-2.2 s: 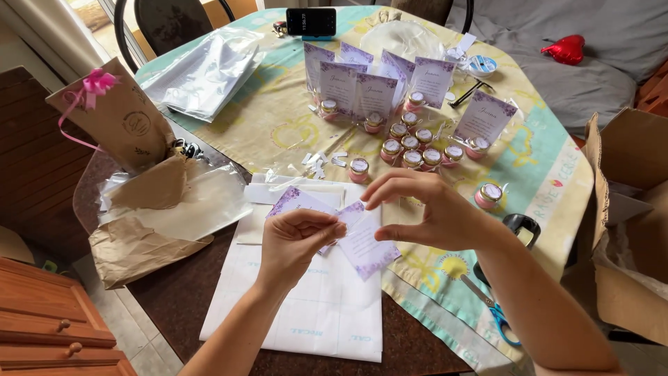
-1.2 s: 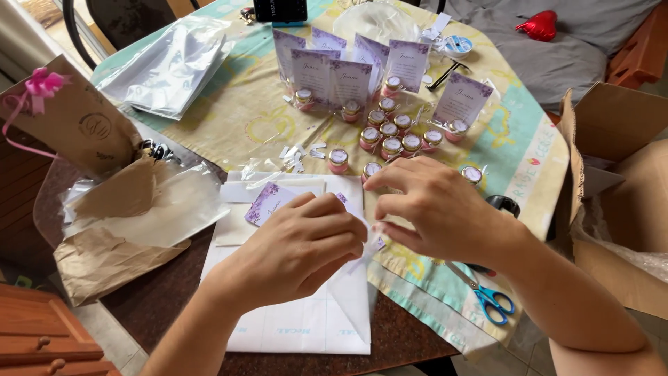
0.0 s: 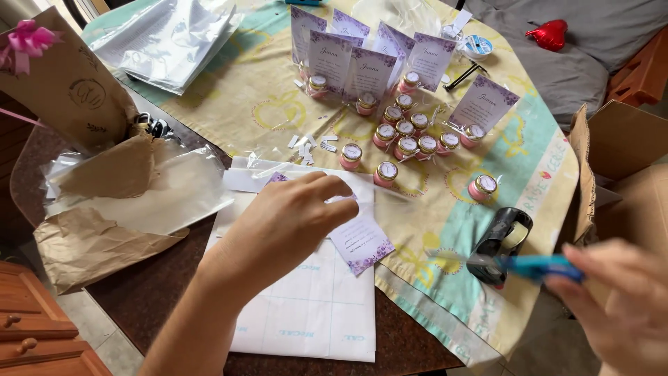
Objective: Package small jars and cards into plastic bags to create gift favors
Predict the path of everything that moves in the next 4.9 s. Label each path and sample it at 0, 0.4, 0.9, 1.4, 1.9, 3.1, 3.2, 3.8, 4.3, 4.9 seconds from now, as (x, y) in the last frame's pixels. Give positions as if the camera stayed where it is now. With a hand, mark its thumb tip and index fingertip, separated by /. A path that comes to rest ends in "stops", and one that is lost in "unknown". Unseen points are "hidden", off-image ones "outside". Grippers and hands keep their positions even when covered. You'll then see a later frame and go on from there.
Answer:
clear plastic bag: (365, 195) (363, 210) (365, 197) (380, 178) (381, 174) (365, 212) (364, 213) (363, 199) (354, 209) (363, 247)
blue-handled scissors: (511, 265) (382, 203) (352, 215) (359, 198) (401, 204) (460, 206) (446, 230) (441, 239) stops
small pink jar with gold lid: (427, 147) (427, 147) (427, 147) (427, 147) (427, 147) (427, 147) (427, 147) (429, 158) (433, 157) (409, 152)
left hand: (324, 219)/(332, 223) (339, 220)/(341, 222) (352, 193)/(361, 185) (366, 194)/(369, 184) (354, 186)/(359, 181) (343, 243)/(327, 246) (347, 244)/(331, 249) (335, 227)/(323, 241) (334, 228)/(336, 228) (377, 216)/(372, 209)
right hand: (548, 281)/(577, 251) (380, 208)/(378, 191) (364, 204)/(358, 201) (379, 185)/(378, 171) (416, 182)/(403, 177) (464, 178)/(459, 173) (448, 207)/(442, 204) (426, 165)/(444, 156) (428, 165)/(447, 159) (416, 171)/(419, 138)

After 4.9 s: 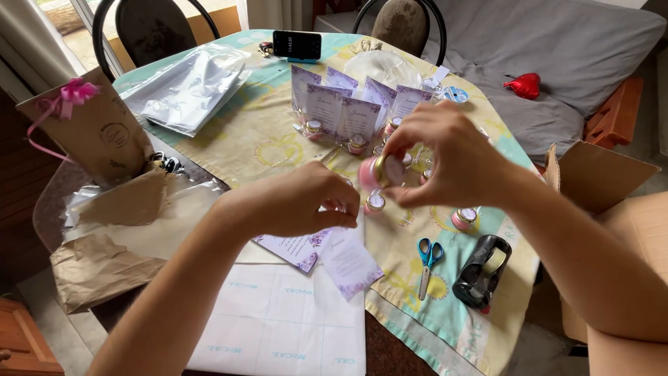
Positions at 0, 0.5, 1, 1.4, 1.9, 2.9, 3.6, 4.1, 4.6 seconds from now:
clear plastic bag: (347, 254) (346, 248) (353, 235) (348, 237) (333, 246) (316, 266) (328, 296) (335, 291) (333, 304)
small pink jar with gold lid: (380, 172) (371, 219) (358, 229) (348, 252) (336, 247) (311, 263) (320, 290) (329, 297) (316, 304)
left hand: (357, 227)/(354, 223) (356, 233)/(355, 230) (353, 222)/(358, 213) (370, 216)/(369, 210) (329, 245)/(332, 235) (323, 283)/(313, 248) (323, 302)/(313, 260) (323, 291)/(319, 281) (320, 319)/(309, 292)
right hand: (390, 191)/(390, 164) (375, 230)/(373, 208) (364, 231)/(357, 219) (359, 250)/(327, 216) (342, 253)/(337, 236) (334, 246)/(319, 261) (328, 278)/(324, 284) (340, 315)/(337, 292) (327, 311)/(330, 307)

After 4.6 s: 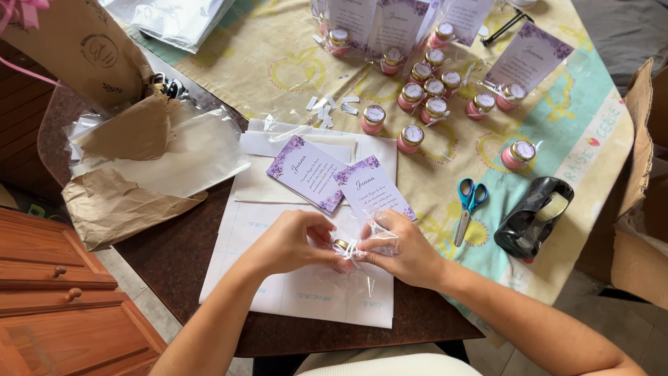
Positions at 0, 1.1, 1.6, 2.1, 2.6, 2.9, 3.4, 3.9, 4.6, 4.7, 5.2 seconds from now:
clear plastic bag: (360, 251) (348, 242) (354, 241) (343, 235) (333, 233) (343, 238) (350, 243) (348, 237) (349, 240) (350, 242) (356, 239)
purple floral card: (374, 193) (374, 193) (374, 193) (374, 193) (374, 193) (379, 204) (402, 177) (376, 179) (353, 233) (354, 234) (366, 228)
left hand: (346, 267)/(334, 236) (334, 260)/(339, 228) (340, 274)/(345, 235) (344, 271)/(334, 239) (343, 271)/(339, 220) (344, 283)/(339, 228) (326, 234)/(332, 232) (316, 234)/(317, 229) (316, 231)/(315, 227) (318, 233)/(318, 228) (328, 231)/(345, 224)
right hand: (354, 259)/(358, 254) (375, 244)/(393, 240) (386, 233)/(401, 231) (404, 219)/(398, 185) (381, 250)/(388, 249) (383, 198)/(372, 164) (438, 152)/(414, 149) (448, 131)/(447, 114) (388, 222)/(381, 208) (386, 226)/(380, 216) (383, 232)/(376, 207)

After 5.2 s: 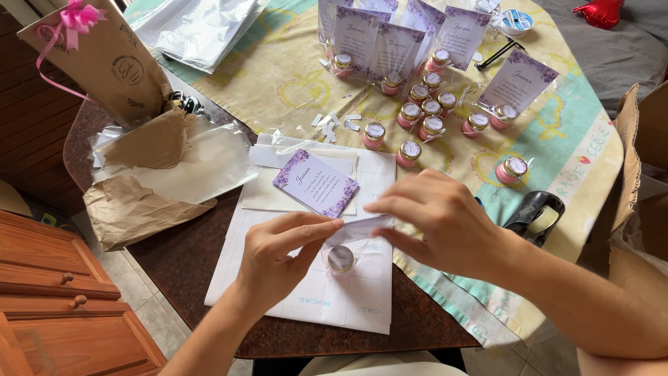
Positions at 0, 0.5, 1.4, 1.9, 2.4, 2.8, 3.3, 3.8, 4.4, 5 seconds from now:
clear plastic bag: (353, 243) (357, 241) (363, 224) stops
purple floral card: (360, 230) (363, 230) (367, 216) stops
piece of clear tape: hidden hidden hidden hidden hidden (527, 247) (512, 274) (506, 271) (497, 282) (496, 291)
left hand: (326, 232)/(341, 224) (310, 242)/(351, 230) (348, 239)/(356, 221) (345, 203)/(371, 186) (484, 257)/(493, 237) (498, 246)/(498, 238) (502, 248)/(524, 244) (490, 251)/(489, 243) (493, 286)/(482, 288) (486, 288)/(484, 290)
right hand: (375, 232)/(369, 210) (393, 217)/(386, 208) (404, 218)/(402, 186) (500, 195)/(505, 174) (532, 253)/(526, 253) (534, 250)/(529, 247) (517, 286)/(514, 288) (511, 284)/(507, 289) (507, 281)/(503, 285) (470, 201)/(465, 200)

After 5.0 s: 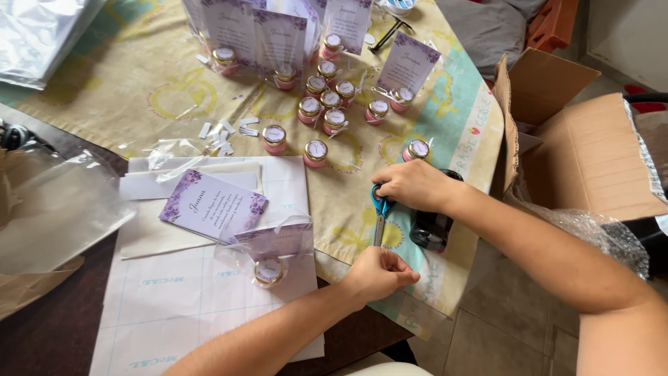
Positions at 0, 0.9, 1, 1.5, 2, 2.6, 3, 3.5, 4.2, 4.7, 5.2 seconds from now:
clear plastic bag: (269, 252) (269, 252) (269, 252) (269, 252) (275, 259) (265, 284) (255, 367) (255, 367) (264, 255) (247, 287) (249, 285)
blue-handled scissors: (382, 211) (461, 284) (459, 282) (434, 282) (442, 278) stops
small pink jar with gold lid: (268, 272) (268, 272) (268, 272) (268, 272) (267, 273) (258, 274) (250, 337) (254, 295) (257, 268) hidden hidden
purple floral card: (276, 241) (276, 241) (276, 241) (276, 241) (281, 250) (273, 281) (264, 367) (264, 367) (268, 252) (247, 284) (249, 282)
left hand: (415, 279)/(413, 281) (423, 278)/(412, 283) (420, 282)/(413, 286) (338, 362)/(335, 318) (235, 245)/(201, 205) (277, 206)/(278, 168) (296, 273)/(341, 219) (270, 322)/(347, 252) (261, 300)/(255, 304) (211, 290)/(215, 286) (211, 275)/(223, 288)
right hand: (388, 192)/(383, 193) (476, 309)/(486, 305) (468, 303)/(485, 303) (454, 286)/(453, 272) (310, 226)/(311, 228) (307, 303)/(316, 245) (368, 214)/(361, 195) (344, 225)/(352, 214) (283, 242)/(288, 166) (284, 240)/(299, 169) (294, 249)/(307, 175)

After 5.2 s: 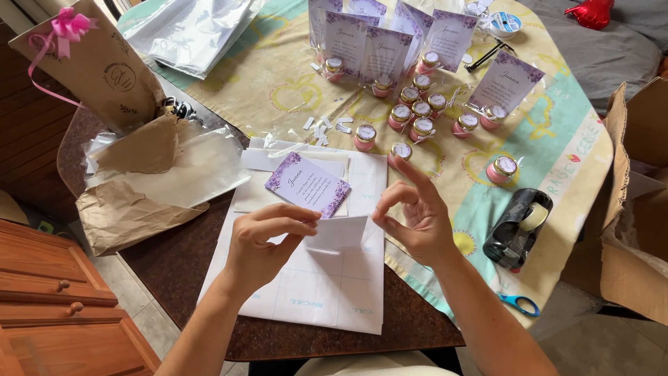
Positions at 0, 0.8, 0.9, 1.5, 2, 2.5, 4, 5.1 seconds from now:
clear plastic bag: (337, 234) (336, 237) (333, 233) (328, 233) (326, 233) (329, 233) (354, 224) (494, 48)
small pink jar with gold lid: hidden hidden hidden hidden hidden hidden (339, 227) (469, 68)
purple floral card: (337, 232) (336, 236) (333, 232) (328, 232) (326, 232) (329, 232) (363, 221) (506, 43)
left hand: (307, 223)/(316, 233) (326, 228)/(353, 235) (322, 227)/(359, 221) (320, 232)/(362, 211) (317, 235)/(361, 215) (319, 233)/(364, 212) (345, 192)/(349, 184) (325, 188)/(328, 188)
right hand: (373, 219)/(397, 156) (368, 226)/(388, 167) (380, 222)/(403, 172) (348, 236)/(351, 234) (344, 224)/(356, 225) (350, 222)/(362, 231) (385, 215)/(381, 211) (536, 3)/outside

